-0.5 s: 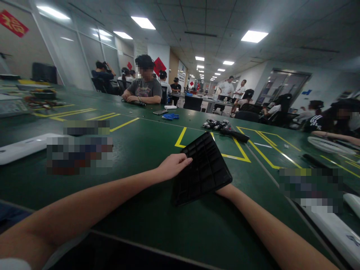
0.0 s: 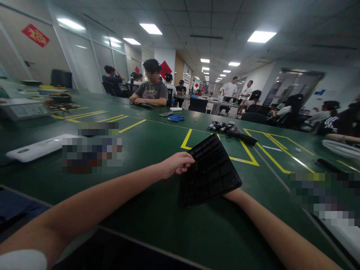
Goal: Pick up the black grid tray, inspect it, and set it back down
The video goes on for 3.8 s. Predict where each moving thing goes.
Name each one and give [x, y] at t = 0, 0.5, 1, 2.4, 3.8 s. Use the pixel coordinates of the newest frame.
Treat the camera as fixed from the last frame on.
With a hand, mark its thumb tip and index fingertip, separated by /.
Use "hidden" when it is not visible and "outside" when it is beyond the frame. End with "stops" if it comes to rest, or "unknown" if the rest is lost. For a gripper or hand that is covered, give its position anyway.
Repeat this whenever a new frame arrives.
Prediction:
black grid tray: [209, 172] [209, 170] [161, 133] [160, 135] hidden
left hand: [195, 163]/[192, 162] [198, 170]/[195, 161] [165, 135]/[157, 136] [194, 176]/[199, 166] unknown

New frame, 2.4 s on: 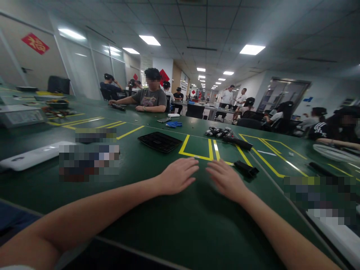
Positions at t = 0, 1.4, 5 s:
black grid tray: [160, 142] hidden [210, 176]
right hand: [213, 181]/[207, 173] [240, 168]/[241, 163] unknown

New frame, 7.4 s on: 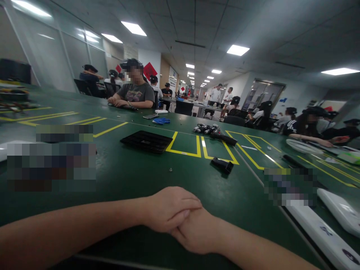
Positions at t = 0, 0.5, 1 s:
left hand: [189, 212]/[205, 207] [184, 177]/[186, 169] [169, 157]/[169, 158]
right hand: [168, 227]/[158, 212] [199, 178]/[192, 171] [219, 163]/[221, 161]

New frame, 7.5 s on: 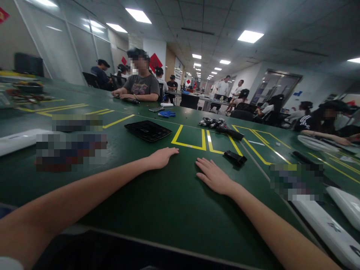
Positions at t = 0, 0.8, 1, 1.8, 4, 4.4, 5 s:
black grid tray: [148, 130] [148, 130] [148, 130] [148, 130] hidden hidden [201, 163]
left hand: [170, 156]/[179, 155] [202, 212]/[209, 193] [201, 207]/[208, 190] [169, 137]/[169, 139] [186, 155]/[187, 157] [186, 159]/[188, 161] [191, 158]/[187, 160]
right hand: [199, 173]/[197, 160] [203, 176]/[194, 169] [203, 176]/[194, 168] [230, 158]/[232, 153] unknown

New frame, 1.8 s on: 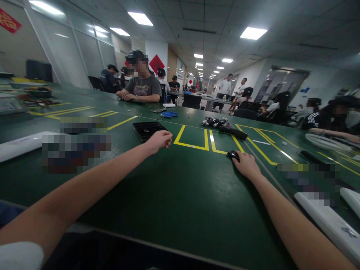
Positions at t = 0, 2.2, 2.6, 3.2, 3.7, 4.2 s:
black grid tray: [150, 131] hidden hidden [204, 162] stops
left hand: [171, 137]/[171, 139] [188, 155]/[189, 157] [189, 159]/[190, 161] [193, 157]/[190, 160] [195, 157]/[190, 159] [188, 150]/[187, 154]

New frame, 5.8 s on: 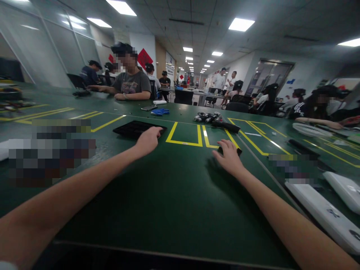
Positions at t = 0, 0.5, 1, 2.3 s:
black grid tray: [139, 130] [139, 130] [139, 130] [147, 134]
left hand: [155, 136]/[161, 132] [181, 162]/[185, 155] [192, 180]/[190, 176] [150, 137]/[140, 136]
right hand: [213, 151]/[216, 143] [196, 168]/[191, 159] [225, 151]/[225, 145] [224, 151]/[224, 145]

